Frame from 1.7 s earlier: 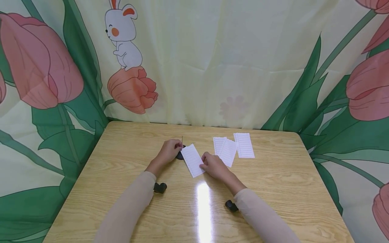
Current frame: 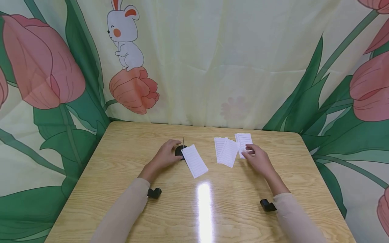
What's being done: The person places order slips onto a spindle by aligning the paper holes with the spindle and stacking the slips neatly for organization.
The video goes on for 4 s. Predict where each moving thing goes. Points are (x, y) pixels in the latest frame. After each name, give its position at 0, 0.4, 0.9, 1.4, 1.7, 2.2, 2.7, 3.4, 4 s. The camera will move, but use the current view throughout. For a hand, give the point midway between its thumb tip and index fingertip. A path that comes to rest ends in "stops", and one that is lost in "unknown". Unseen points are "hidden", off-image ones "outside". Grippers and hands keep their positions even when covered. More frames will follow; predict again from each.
white printed order slip: (244, 144) (244, 144) (246, 146) (246, 146) (247, 147) (249, 145) (251, 144) (253, 143) (256, 141)
right hand: (247, 149) (254, 147) (255, 149) (256, 151) (257, 151) (258, 151) (259, 152) (260, 151) (265, 149)

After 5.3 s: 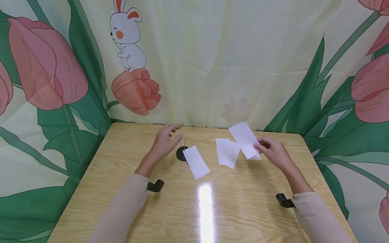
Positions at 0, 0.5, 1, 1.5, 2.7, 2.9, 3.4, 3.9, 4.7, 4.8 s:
white printed order slip: (245, 140) (235, 139) (224, 140) (218, 140) (202, 142) (202, 142) stops
left hand: (184, 132) (195, 128) (207, 129) (204, 130) (189, 133) stops
right hand: (257, 145) (248, 143) (238, 143) (231, 143) (215, 145) (215, 146) (215, 147) (213, 147) stops

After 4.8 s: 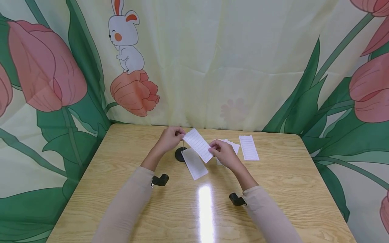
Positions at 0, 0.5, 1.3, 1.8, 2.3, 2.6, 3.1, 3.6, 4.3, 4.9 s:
white printed order slip: (199, 146) (198, 147) (197, 153) (195, 157) (195, 160) (195, 161) stops
left hand: (186, 136) (186, 138) (186, 141) (186, 145) (185, 148) (185, 149) (185, 150) stops
right hand: (211, 150) (211, 151) (209, 159) (207, 163) (207, 166) (206, 166) (206, 169) (205, 169) (207, 169) (224, 159)

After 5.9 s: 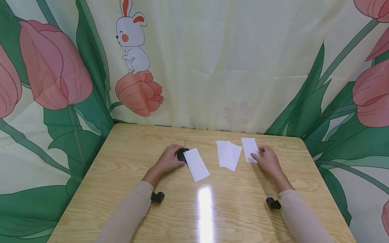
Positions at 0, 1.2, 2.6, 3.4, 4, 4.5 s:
white printed order slip: (251, 150) (252, 151) (254, 151) (256, 150) (258, 145) (254, 143)
left hand: (187, 156) (186, 156) (186, 156) (186, 156) (186, 156) (182, 148)
right hand: (259, 152) (260, 157) (263, 156) (267, 154) (270, 150) (267, 146)

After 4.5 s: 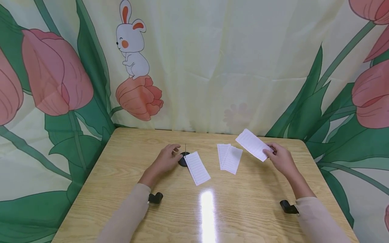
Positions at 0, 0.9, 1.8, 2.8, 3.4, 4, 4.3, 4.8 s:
white printed order slip: (254, 145) (240, 138) (223, 140) (207, 145) (202, 148) stops
left hand: (183, 151) (191, 134) (206, 135) (193, 136) (189, 140) stops
right hand: (267, 148) (255, 140) (236, 140) (219, 150) (214, 153) stops

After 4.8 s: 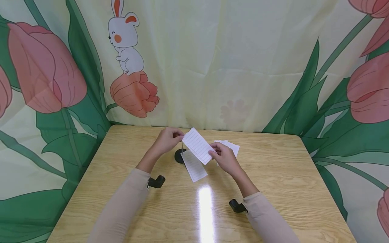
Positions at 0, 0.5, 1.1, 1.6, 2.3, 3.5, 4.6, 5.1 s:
white printed order slip: (199, 146) (199, 145) (199, 145) (199, 147) (198, 149) (195, 159) (194, 164) (194, 165)
left hand: (186, 138) (186, 136) (185, 137) (186, 137) (186, 139) (185, 147) (184, 152) (184, 151)
right hand: (210, 151) (211, 150) (211, 150) (210, 152) (210, 153) (206, 165) (203, 170) (206, 169)

